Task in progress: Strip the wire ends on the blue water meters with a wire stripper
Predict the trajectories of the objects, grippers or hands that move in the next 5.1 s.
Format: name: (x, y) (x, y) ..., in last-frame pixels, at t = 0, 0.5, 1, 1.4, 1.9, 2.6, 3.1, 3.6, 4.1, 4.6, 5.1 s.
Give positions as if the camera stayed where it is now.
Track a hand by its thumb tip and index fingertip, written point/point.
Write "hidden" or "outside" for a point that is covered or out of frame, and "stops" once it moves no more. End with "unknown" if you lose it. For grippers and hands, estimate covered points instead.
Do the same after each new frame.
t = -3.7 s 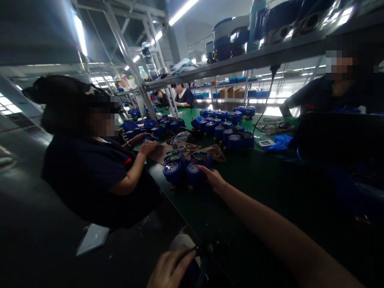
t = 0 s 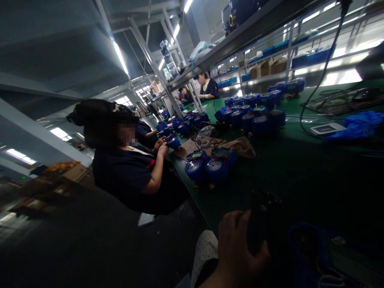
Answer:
black and green wire stripper: (259, 221) (261, 218) (262, 219) (262, 219) (262, 219) (262, 219) (262, 219) (262, 219) (244, 279) outside outside
left hand: (261, 244)/(250, 212) (263, 242)/(252, 216) outside outside outside outside/(284, 283) (267, 255)/(264, 254) (252, 247)/(237, 213) outside/(251, 283) outside outside

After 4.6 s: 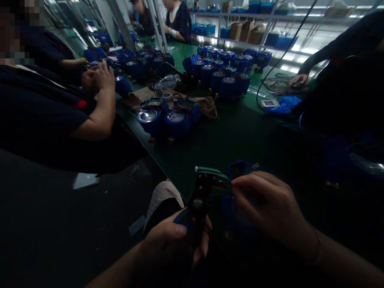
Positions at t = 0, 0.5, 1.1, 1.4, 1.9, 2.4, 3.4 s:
black and green wire stripper: (198, 204) (196, 202) (195, 197) (183, 186) (181, 185) (207, 197) (222, 200)
left hand: (183, 230)/(209, 225) (183, 226)/(206, 226) (182, 223)/(202, 221) (172, 219)/(195, 203) (174, 215)/(194, 200) (191, 233)/(217, 216) (203, 229)/(224, 229)
right hand: (236, 190)/(233, 189) (235, 190)/(232, 190) (235, 191)/(231, 187) (249, 210)/(251, 171) (253, 195)/(248, 193) (250, 188)/(248, 189) (251, 188)/(249, 188)

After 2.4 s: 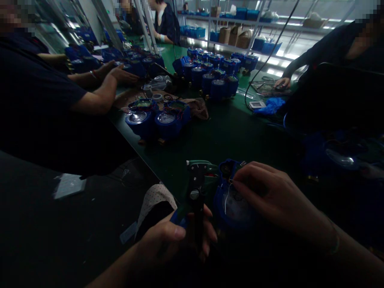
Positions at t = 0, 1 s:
black and green wire stripper: (195, 195) (207, 199)
left hand: (182, 233)/(208, 214) (194, 227)/(215, 226)

